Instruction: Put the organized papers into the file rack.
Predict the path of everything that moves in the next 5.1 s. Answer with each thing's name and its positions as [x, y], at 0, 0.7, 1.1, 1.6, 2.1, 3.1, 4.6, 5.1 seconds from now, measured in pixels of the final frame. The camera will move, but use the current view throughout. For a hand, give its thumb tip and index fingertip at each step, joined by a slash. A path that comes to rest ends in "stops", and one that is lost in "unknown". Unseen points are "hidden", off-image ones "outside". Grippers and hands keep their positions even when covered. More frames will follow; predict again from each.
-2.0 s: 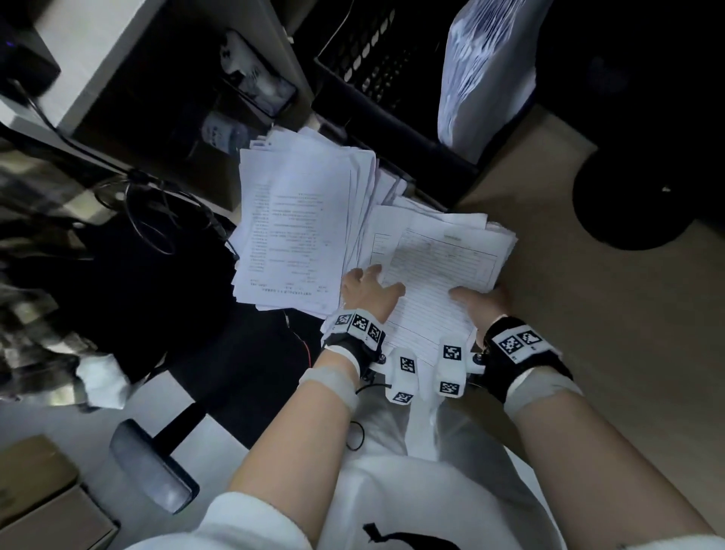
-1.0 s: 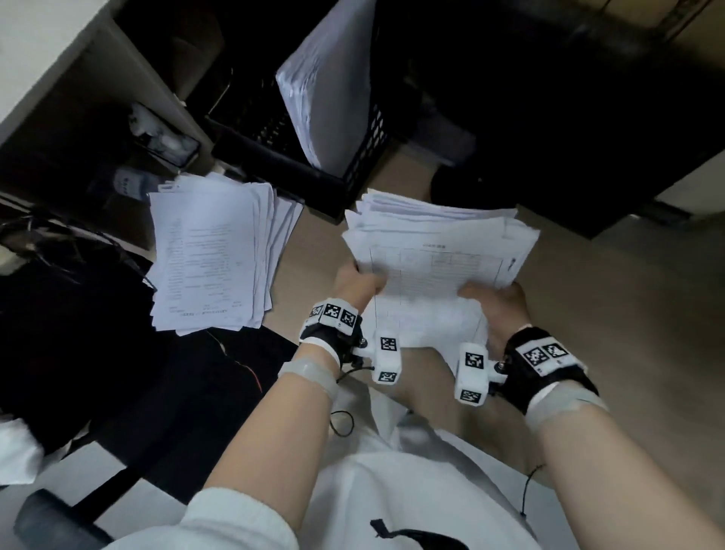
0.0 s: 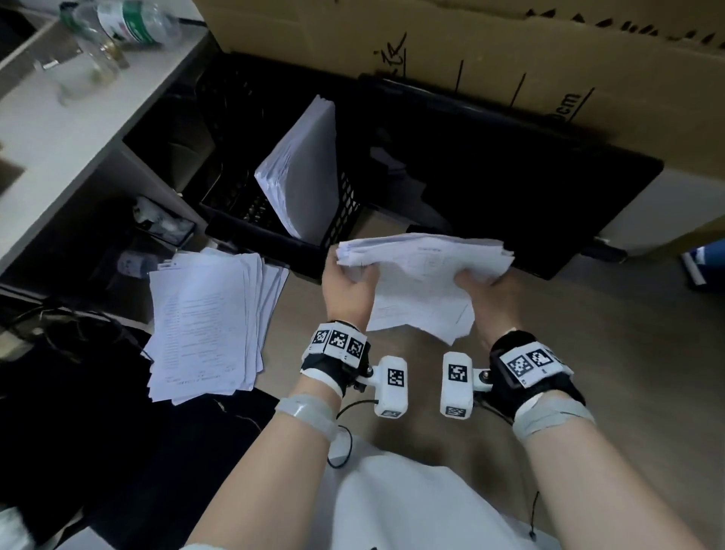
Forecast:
stack of white papers with a printed table form: [421, 278] [401, 233] [423, 269] [432, 309] [431, 302] [277, 281] hidden hidden
left hand: [373, 268]/[363, 249] [354, 237]/[354, 238] [393, 278]/[387, 280] [409, 318]/[394, 309] [394, 314]/[385, 307] [253, 316]/[248, 324] unknown
right hand: [456, 275]/[461, 270] [442, 293]/[450, 286] [458, 316]/[465, 305] [458, 327]/[463, 316] [453, 318]/[461, 309] [285, 270]/[304, 268] unknown

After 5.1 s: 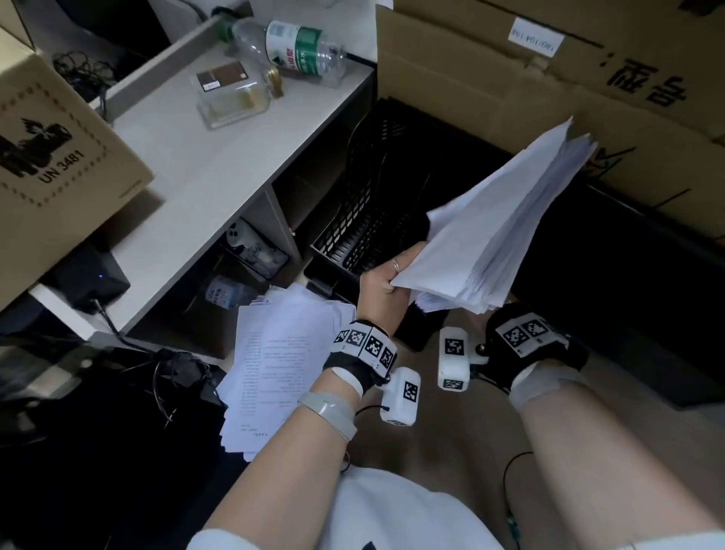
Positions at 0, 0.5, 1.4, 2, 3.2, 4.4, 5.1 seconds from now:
stack of white papers with a printed table form: hidden [452, 194] [424, 140] [435, 199] [426, 234] stops
stack of white papers with printed text lines: [278, 363] [278, 363] [278, 363] [278, 363] [307, 361] [377, 406] [589, 356]

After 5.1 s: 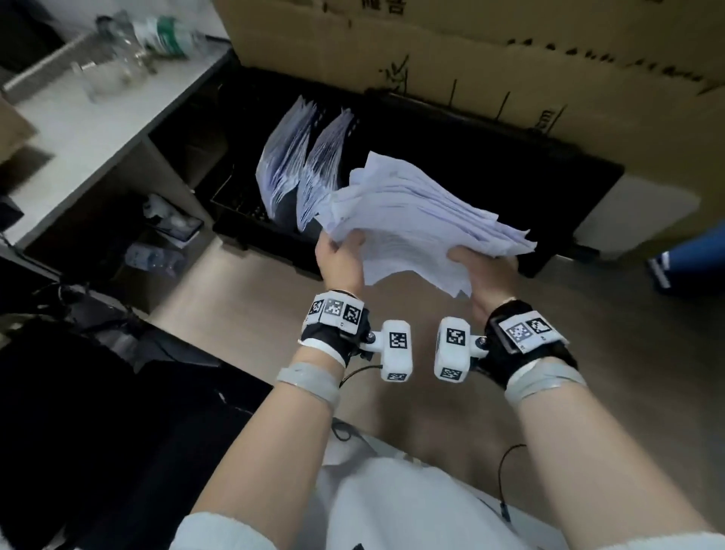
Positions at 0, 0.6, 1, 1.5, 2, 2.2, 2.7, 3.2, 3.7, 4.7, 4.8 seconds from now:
stack of white papers with printed text lines: [417, 225] [425, 268] [427, 254] [441, 245] [453, 226] [459, 232] [432, 273] [432, 217] [415, 293] [405, 324] [407, 327]
left hand: [359, 242]/[356, 230] [399, 232]/[370, 229] [376, 202]/[374, 207] [419, 239]/[399, 244] [422, 230]/[407, 225] [430, 228]/[416, 226] [411, 269]/[392, 255] [397, 230]/[392, 246] [384, 304]/[368, 306] [373, 356]/[365, 364] [374, 361]/[366, 368]
right hand: [448, 253]/[460, 244] [448, 277]/[464, 287] [444, 270]/[457, 265] [468, 245]/[477, 240] [475, 265]/[477, 255] [467, 267]/[472, 261] [446, 289]/[455, 284] [457, 235]/[464, 240] [468, 309]/[458, 318] [465, 404]/[470, 374] [458, 422]/[463, 393]

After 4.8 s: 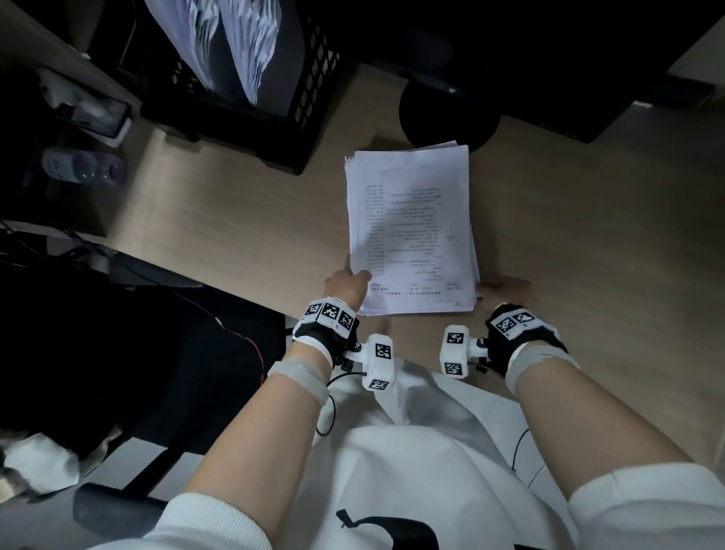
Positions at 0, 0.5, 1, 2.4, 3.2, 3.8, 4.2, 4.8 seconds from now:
stack of white papers with printed text lines: [411, 229] [419, 232] [413, 228] [421, 188] [172, 136] outside outside outside
left hand: [371, 273]/[364, 279] [386, 278]/[378, 290] [387, 259]/[373, 266] [378, 216]/[362, 204] [138, 187]/[152, 195] outside/[15, 64] outside/[70, 1] outside
right hand: [473, 330]/[480, 296] [485, 278]/[473, 282] [456, 252]/[472, 236] [448, 210]/[459, 196] [275, 151]/[257, 142] [107, 4]/outside outside outside

